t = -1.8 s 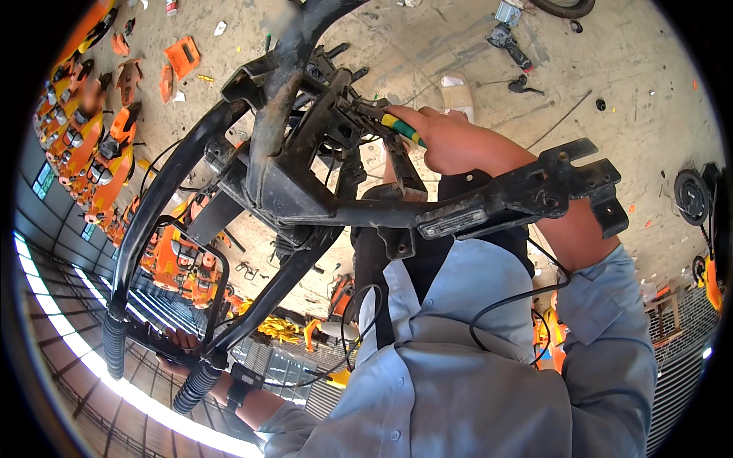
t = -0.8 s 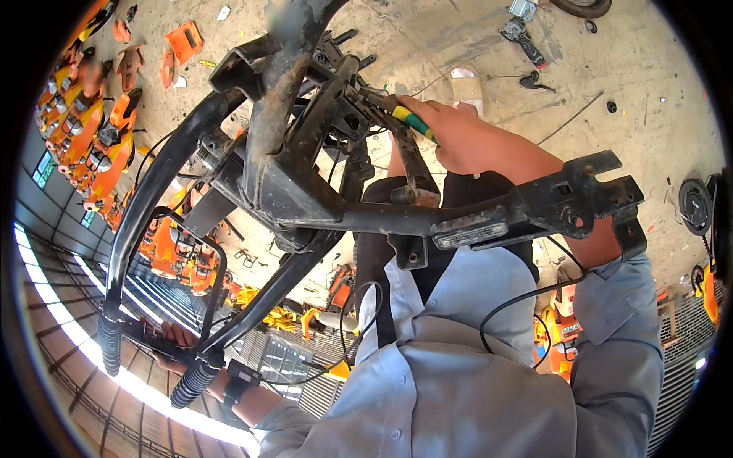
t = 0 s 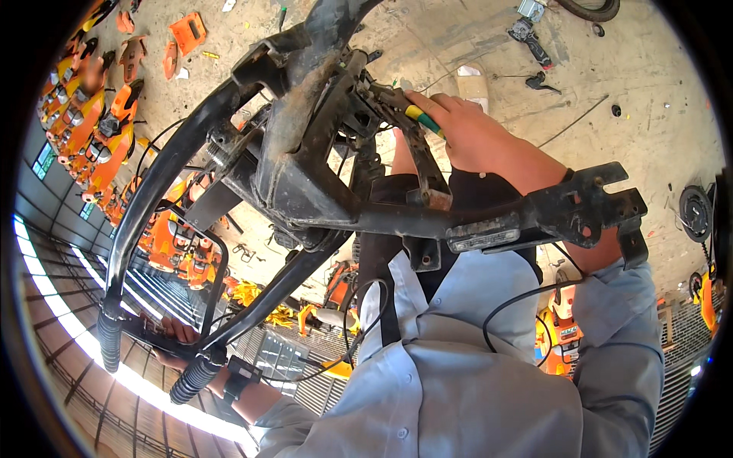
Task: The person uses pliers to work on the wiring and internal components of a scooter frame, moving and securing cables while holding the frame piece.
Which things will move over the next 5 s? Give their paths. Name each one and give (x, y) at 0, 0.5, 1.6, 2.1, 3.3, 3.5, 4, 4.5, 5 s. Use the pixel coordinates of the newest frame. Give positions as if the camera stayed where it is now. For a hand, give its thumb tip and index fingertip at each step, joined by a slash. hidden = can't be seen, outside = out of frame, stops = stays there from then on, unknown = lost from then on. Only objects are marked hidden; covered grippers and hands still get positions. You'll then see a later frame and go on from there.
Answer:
black metal scooter frame: (305, 187) (311, 180) (334, 168) (324, 154) (301, 170) (298, 171) (292, 170) (284, 168) (274, 181)
left hand: (163, 336)/(163, 324) (155, 341)/(162, 318) (157, 348)/(167, 317) (152, 337)/(163, 323) (147, 333)/(157, 313) (153, 336)/(160, 319) (148, 330)/(159, 322) (150, 339)/(162, 325) (149, 332)/(164, 328)
right hand: (445, 132)/(415, 95) (452, 136)/(419, 95) (442, 121)/(410, 89) (446, 126)/(412, 87) (436, 127)/(408, 91) (445, 120)/(404, 83) (443, 116)/(404, 82) (460, 135)/(413, 92) (449, 110)/(405, 82)

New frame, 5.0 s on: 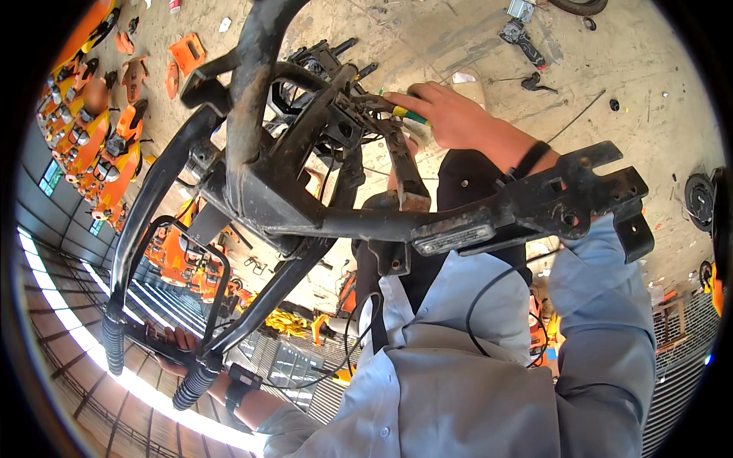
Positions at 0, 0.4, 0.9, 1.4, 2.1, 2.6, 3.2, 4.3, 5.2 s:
green and yellow pliers: (400, 111) (394, 120) (407, 111) (397, 118) (398, 118) (403, 118) (403, 113) (383, 95) (404, 87)
black metal scooter frame: (273, 197) (248, 206) (246, 204) (264, 202) (291, 204) (292, 206) (289, 214) (303, 226) (306, 215)
left hand: (156, 341)/(170, 337) (157, 343)/(157, 321) (158, 347)/(159, 324) (156, 352)/(169, 334) (162, 357)/(171, 334) (160, 350)/(167, 336) (161, 355)/(173, 341) (162, 358)/(174, 352) (163, 358)/(172, 341)
right hand: (436, 119)/(389, 94) (439, 149)/(397, 109) (438, 135)/(417, 111) (447, 153)/(412, 112) (436, 153)/(402, 106) (425, 147)/(399, 96) (429, 127)/(390, 90) (367, 111)/(372, 103) (379, 100)/(390, 93)

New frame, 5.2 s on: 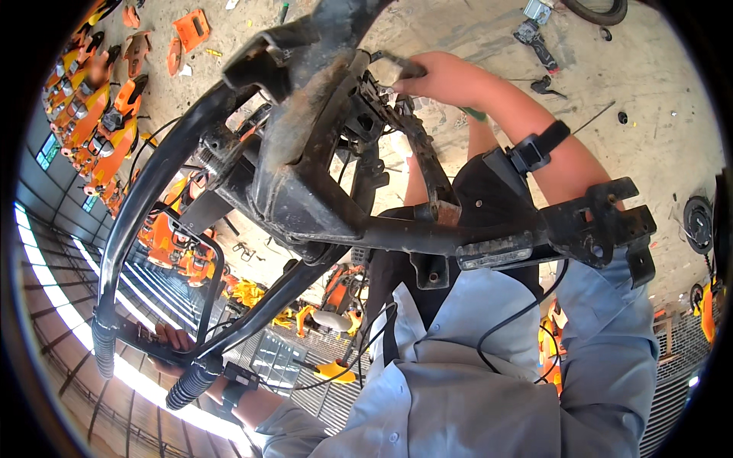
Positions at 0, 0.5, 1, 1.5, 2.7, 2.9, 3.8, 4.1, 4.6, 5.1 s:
green and yellow pliers: (426, 80) (514, 144) (503, 137) (436, 95) (422, 110) (423, 109) (421, 109) (422, 104) (413, 108) (406, 103)
black metal scooter frame: (307, 204) (281, 178) (268, 136) (295, 127) (328, 170) (320, 167) (299, 174) (294, 169) (276, 178) (271, 181)
left hand: (150, 350)/(160, 332) (145, 334)/(158, 321) (138, 333)/(149, 313) (142, 338)/(154, 317) (163, 345)/(154, 333) (149, 343)/(152, 326) (157, 352)/(145, 326) (150, 347)/(145, 328) (143, 342)/(155, 316) (143, 330)/(149, 309)
right hand: (399, 91)/(411, 84) (511, 134)/(502, 134) (497, 142)/(488, 137) (455, 134)/(454, 106) (435, 130)/(425, 104) (437, 133)/(430, 112) (447, 137)/(422, 110) (440, 135)/(426, 110) (449, 140)/(426, 113) (417, 118)/(399, 87)

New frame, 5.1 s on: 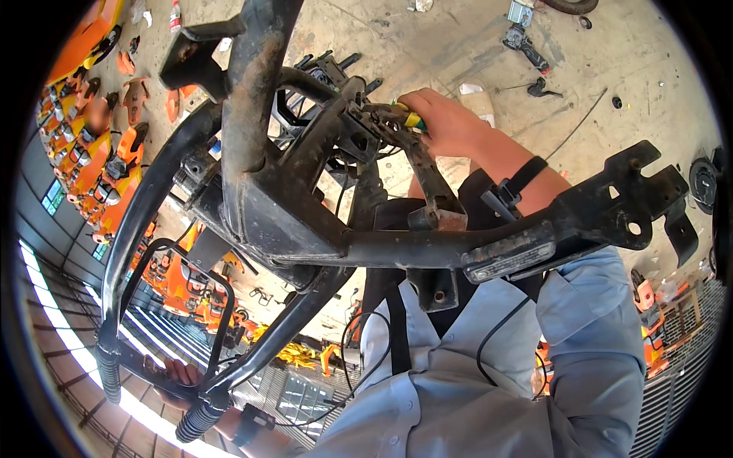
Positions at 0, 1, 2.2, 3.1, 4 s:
black metal scooter frame: (283, 218) (279, 204) (275, 193) (295, 199) (282, 193)
left hand: (158, 377)/(163, 355) (152, 379)/(160, 356) (153, 378)/(170, 381) (148, 375)/(165, 376) (143, 375)/(154, 367)
right hand: (426, 133)/(403, 104) (447, 149)/(422, 122) (448, 151)/(427, 123) (458, 137)/(423, 113) (443, 134)/(411, 105)

